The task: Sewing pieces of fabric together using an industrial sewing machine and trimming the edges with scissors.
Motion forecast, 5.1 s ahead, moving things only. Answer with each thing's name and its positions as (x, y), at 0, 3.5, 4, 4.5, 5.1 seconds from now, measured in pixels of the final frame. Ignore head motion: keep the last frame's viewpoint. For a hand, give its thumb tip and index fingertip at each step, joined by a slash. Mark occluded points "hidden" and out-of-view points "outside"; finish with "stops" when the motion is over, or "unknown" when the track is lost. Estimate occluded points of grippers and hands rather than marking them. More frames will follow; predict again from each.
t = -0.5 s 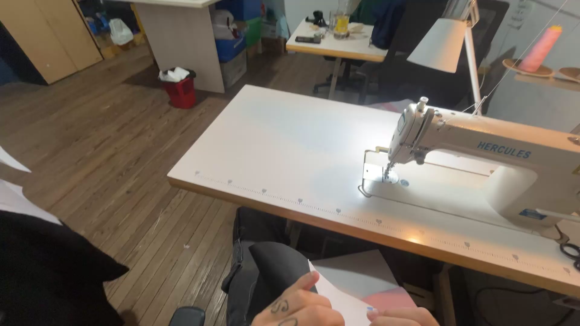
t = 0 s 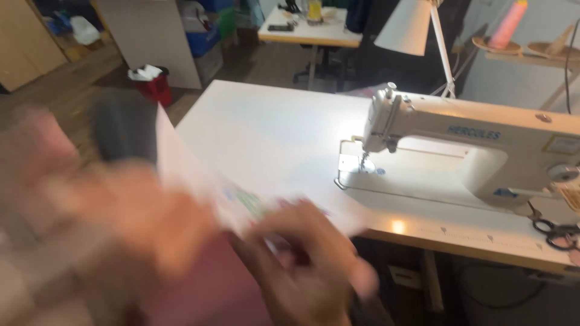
layered pink, white and black fabric: (213, 245) (265, 171) (282, 182) (277, 209) (297, 204)
left hand: (160, 259)/(166, 252) (286, 180)/(277, 178) (288, 178)/(280, 177) (298, 180)/(294, 180) (321, 171)/(317, 172)

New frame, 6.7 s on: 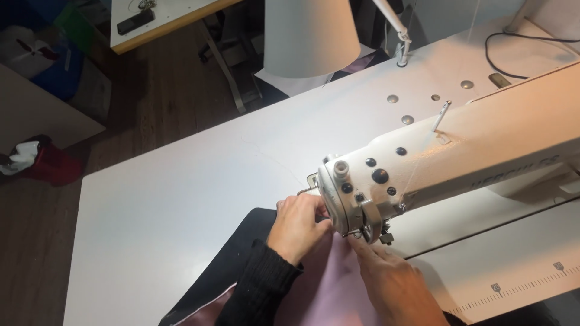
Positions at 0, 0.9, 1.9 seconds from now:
layered pink, white and black fabric: (295, 301) (267, 305) (268, 312)
right hand: (360, 255)/(351, 229) (350, 262)/(343, 230) (353, 270)/(344, 235)

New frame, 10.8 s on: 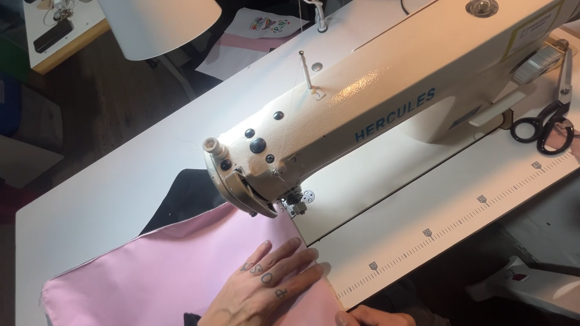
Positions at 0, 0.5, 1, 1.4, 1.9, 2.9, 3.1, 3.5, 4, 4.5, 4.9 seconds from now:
layered pink, white and black fabric: (186, 276) (192, 275) (190, 278) (196, 278) (193, 282) (199, 303) (202, 300) (196, 302) (201, 300) (203, 300) (198, 291)
left hand: (297, 291)/(316, 268) (306, 300)/(320, 280) (314, 304)/(322, 294) (318, 315)/(332, 295) (314, 320)/(329, 297) outside/(320, 301) outside/(321, 301) (284, 301)/(296, 274) (284, 294)/(280, 253) (281, 294)/(277, 251) (269, 282)/(267, 237)

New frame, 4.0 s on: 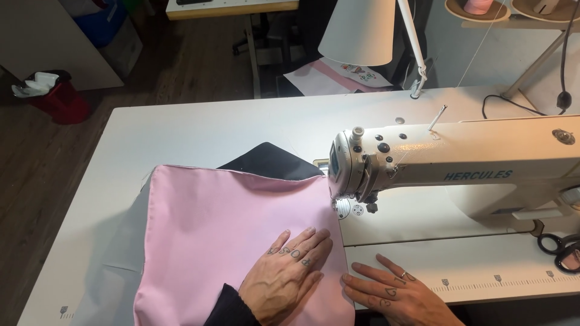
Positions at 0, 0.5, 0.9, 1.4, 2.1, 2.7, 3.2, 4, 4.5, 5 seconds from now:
layered pink, white and black fabric: (240, 249) (241, 250) (242, 240) (239, 228) (240, 212) (241, 215) (249, 220) (248, 219) (246, 218) (245, 214)
left hand: (319, 276)/(327, 243) (317, 275)/(326, 241) (312, 259)/(324, 226) (310, 236)/(320, 204) (307, 215)/(317, 187) (323, 302)/(326, 280) (322, 290)/(324, 281) (317, 298)/(318, 288) (326, 307)/(323, 302) (319, 306)/(317, 299)
right hand: (370, 307)/(347, 288) (370, 308)/(347, 287) (375, 292)/(346, 274) (380, 273)/(341, 253) (380, 268)/(339, 248) (354, 311)/(366, 272) (336, 287)/(354, 283) (344, 288)/(356, 288) (346, 302)/(357, 299) (348, 311)/(357, 292)

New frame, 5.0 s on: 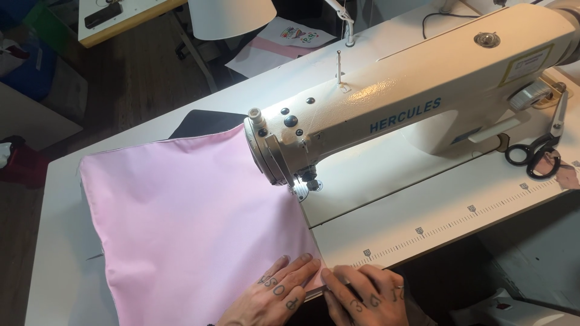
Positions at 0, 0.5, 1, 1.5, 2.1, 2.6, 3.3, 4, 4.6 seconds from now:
left hand: (299, 296)/(300, 288) (306, 296)/(309, 281) (309, 284)/(314, 259) (310, 291)/(311, 267) (309, 278)/(306, 257) (293, 272)/(303, 245) (288, 281)/(305, 247) (308, 283)/(305, 256) (307, 275)/(305, 275)
right hand: (329, 292)/(330, 271) (329, 294)/(323, 279) (332, 279)/(330, 269) (337, 228)/(302, 230) (337, 244)/(310, 232) (340, 243)/(317, 232) (341, 249)/(316, 238) (324, 299)/(326, 259) (320, 277)/(332, 262)

